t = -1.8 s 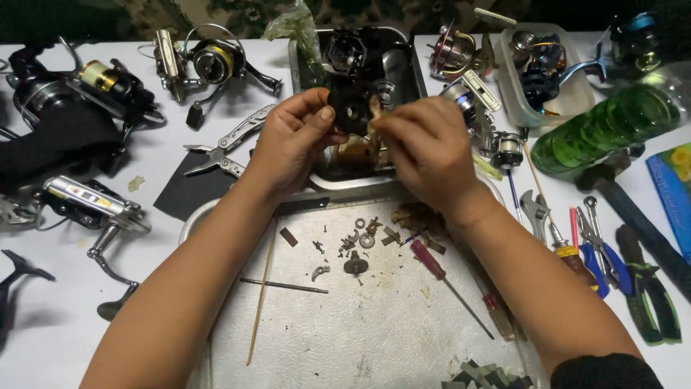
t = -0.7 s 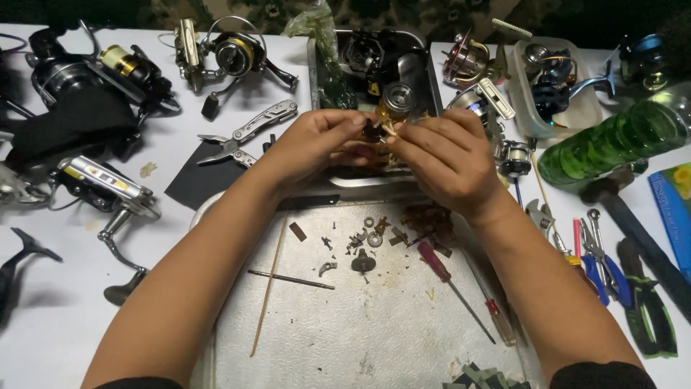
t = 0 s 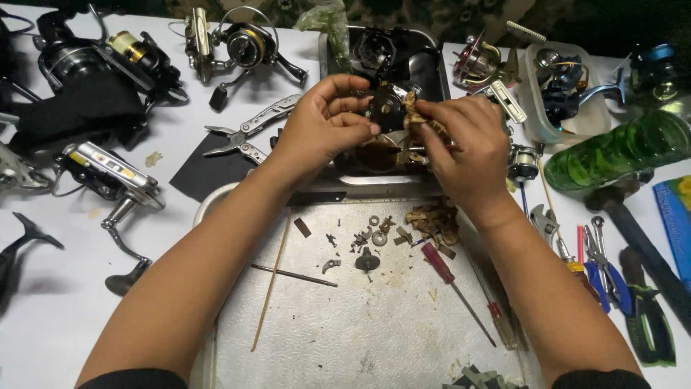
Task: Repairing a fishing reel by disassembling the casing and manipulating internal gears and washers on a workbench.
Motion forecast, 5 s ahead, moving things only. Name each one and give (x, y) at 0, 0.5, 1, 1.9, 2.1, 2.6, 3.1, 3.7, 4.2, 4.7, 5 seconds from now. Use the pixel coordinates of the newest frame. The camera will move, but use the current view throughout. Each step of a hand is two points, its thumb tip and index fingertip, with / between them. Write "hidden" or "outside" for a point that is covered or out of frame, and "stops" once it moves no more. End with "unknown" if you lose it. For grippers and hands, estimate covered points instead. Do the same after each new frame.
black reel side cover: (387, 110) (394, 110) (396, 116) (386, 141) (391, 135) (387, 137) (395, 126) (397, 119) (394, 113) (395, 124) (396, 118)
stained scrap of tissue: (413, 113) (391, 127) (392, 123) (390, 123) (397, 116) (391, 121) (400, 118) (411, 115) (407, 117) (402, 115) (408, 116)
left hand: (375, 134)/(364, 83) (386, 144)/(379, 80) (384, 149)/(382, 71) (385, 162)/(390, 71) (386, 160)/(391, 67) (384, 158)/(389, 67) (386, 155)/(380, 60) (383, 147)/(359, 55) (381, 141)/(354, 53) (382, 147)/(364, 61) (388, 143)/(361, 60)
right hand: (418, 120)/(417, 108) (395, 133)/(400, 127) (396, 131)/(399, 128) (392, 138)/(390, 127) (406, 127)/(399, 118) (397, 131)/(396, 124) (415, 111)/(413, 106) (419, 122)/(417, 119) (414, 127)/(413, 118) (412, 122)/(409, 116) (411, 126)/(409, 125)

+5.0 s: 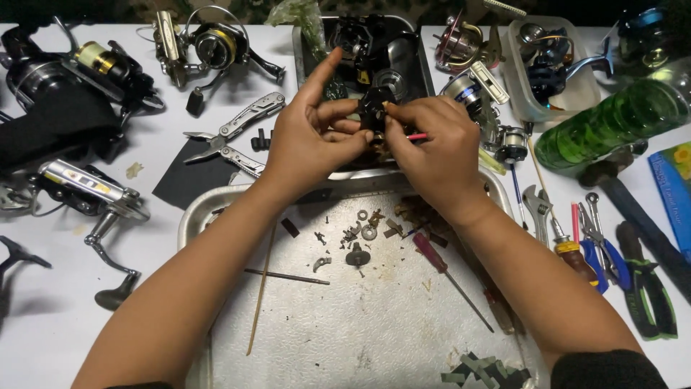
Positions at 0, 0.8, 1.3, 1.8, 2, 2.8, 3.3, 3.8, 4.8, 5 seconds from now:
black reel side cover: (375, 109) (368, 120) (372, 146) (374, 153) (375, 150) (374, 149) (366, 131) (372, 135) (373, 111) (377, 105)
stained scrap of tissue: (387, 106) (373, 114) (372, 121) (371, 127) (371, 130) (371, 140) (375, 122) (374, 125) (385, 113) (381, 116)
left hand: (369, 136)/(334, 51) (354, 137)/(345, 56) (354, 152)/(363, 83) (358, 162)/(366, 95) (358, 159)/(363, 91) (361, 163)/(365, 92) (364, 150)/(369, 81) (367, 156)/(369, 82) (369, 136)/(337, 63) (368, 132)/(340, 58)
right hand: (390, 116)/(388, 115) (385, 114)/(378, 108) (383, 130)/(372, 131) (381, 147)/(371, 148) (385, 130)/(376, 123) (374, 144)/(376, 126) (373, 139)/(376, 132) (381, 124)/(379, 118) (384, 113)/(391, 116) (383, 120)/(388, 125)

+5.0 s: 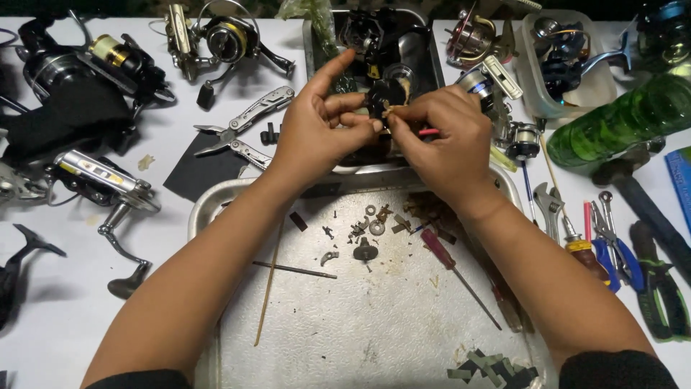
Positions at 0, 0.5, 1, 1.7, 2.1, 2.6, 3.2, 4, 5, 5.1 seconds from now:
black reel side cover: (385, 99) (372, 95) (379, 95) (380, 100) (388, 113) (396, 111) (395, 107) (383, 107) (369, 115) (371, 118)
stained scrap of tissue: (390, 110) (380, 109) (389, 107) (393, 103) (400, 96) (420, 82) (421, 88) (402, 109) (373, 146) (386, 121)
left hand: (376, 127)/(350, 51) (363, 116)/(328, 54) (368, 124)/(329, 44) (368, 127)/(330, 41) (377, 142)/(353, 41) (375, 139)/(352, 41) (375, 137)/(355, 39) (371, 121)/(369, 64) (352, 108)/(379, 78) (355, 110)/(378, 77)
right hand: (391, 114)/(397, 119) (371, 123)/(376, 116) (399, 109)/(403, 105) (398, 111)/(400, 107) (404, 107)/(406, 102) (424, 86)/(426, 83) (426, 94)/(427, 86) (408, 119)/(415, 106) (388, 149)/(384, 143) (396, 129)/(396, 119)

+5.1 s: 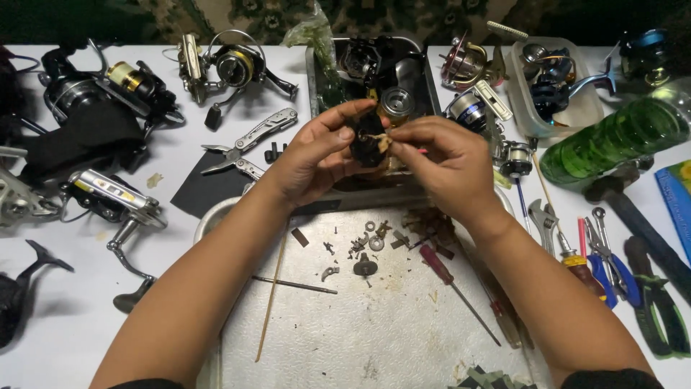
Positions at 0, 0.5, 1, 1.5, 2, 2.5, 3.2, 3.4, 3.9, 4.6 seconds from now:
black reel side cover: (368, 138) (374, 136) (377, 139) (378, 146) (379, 150) (367, 135) (363, 131) (363, 135) (361, 127) (355, 102)
stained scrap of tissue: (382, 142) (381, 139) (382, 134) (383, 128) (386, 126) (383, 150) (384, 153) (381, 143) (381, 146) (513, 177)
left hand: (352, 131)/(374, 100) (373, 150)/(376, 107) (377, 170)/(380, 116) (380, 174)/(379, 109) (380, 175)/(382, 109) (375, 157)/(367, 84) (378, 154)/(358, 75) (377, 155)/(365, 82) (378, 145)/(357, 80) (360, 124)/(344, 74)
right hand: (391, 148)/(391, 140) (386, 143)/(383, 139) (382, 157)/(379, 157) (393, 132)/(389, 125) (398, 127)/(391, 122) (381, 150)/(384, 148) (397, 150)/(394, 152) (382, 150)/(381, 143) (382, 146)/(380, 138) (545, 145)/(543, 137)

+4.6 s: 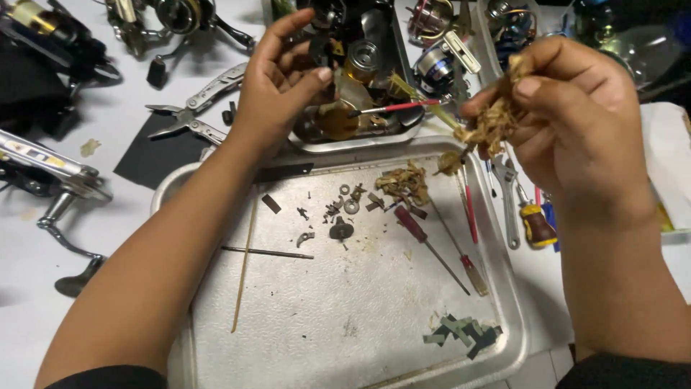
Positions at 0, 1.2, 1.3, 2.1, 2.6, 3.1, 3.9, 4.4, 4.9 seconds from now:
black reel side cover: (322, 52) (310, 62) (311, 62) (315, 67) (315, 70) (309, 65) (277, 9) (295, 48) (299, 58)
stained scrap of tissue: (488, 124) (403, 163) (423, 155) hidden hidden hidden hidden hidden hidden
clump of brown soiled tissues: (403, 182) (410, 177) (426, 169) (395, 173) (401, 172) stops
screwdriver with dark pink handle: (423, 238) (423, 238) (423, 238) (423, 238) (417, 228) (447, 250) stops
left hand: (328, 76)/(307, 18) (304, 57)/(293, 30) (302, 57)/(293, 34) (304, 58)/(296, 42) (302, 56)/(292, 50) (295, 51)/(285, 41) outside (278, 46)/outside (285, 58)/(281, 16)
right hand: (519, 88)/(518, 80) (419, 168)/(406, 154) (434, 155)/(421, 140) (409, 218)/(390, 199) (405, 230)/(395, 202) (440, 230)/(440, 208) (471, 196)/(479, 190) (459, 183)/(478, 191) (456, 185)/(472, 190)

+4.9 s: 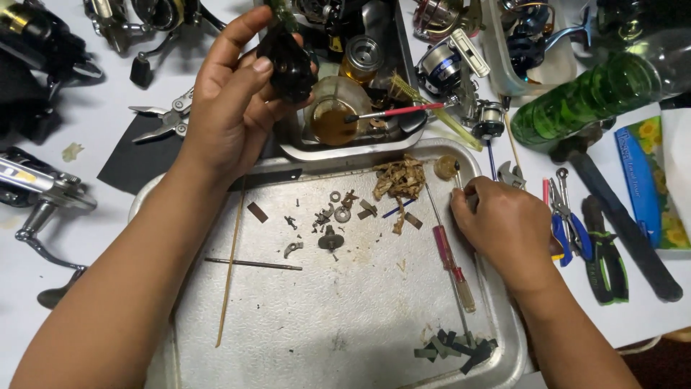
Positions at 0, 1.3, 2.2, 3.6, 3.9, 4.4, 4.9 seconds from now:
black reel side cover: (287, 63) (285, 65) (307, 88) (373, 14) (363, 16) stops
left hand: (269, 66)/(266, 17) (265, 68)/(262, 19) (293, 85)/(296, 30) (285, 84)/(281, 32) (284, 83)/(280, 34) (299, 90)/(305, 41) (267, 149)/(294, 122)
right hand: (457, 195)/(475, 200) (451, 203)/(436, 182) (344, 93)/(348, 60) (382, 29)/(386, 18) outside (443, 212)/(454, 211) (425, 263)/(430, 246)

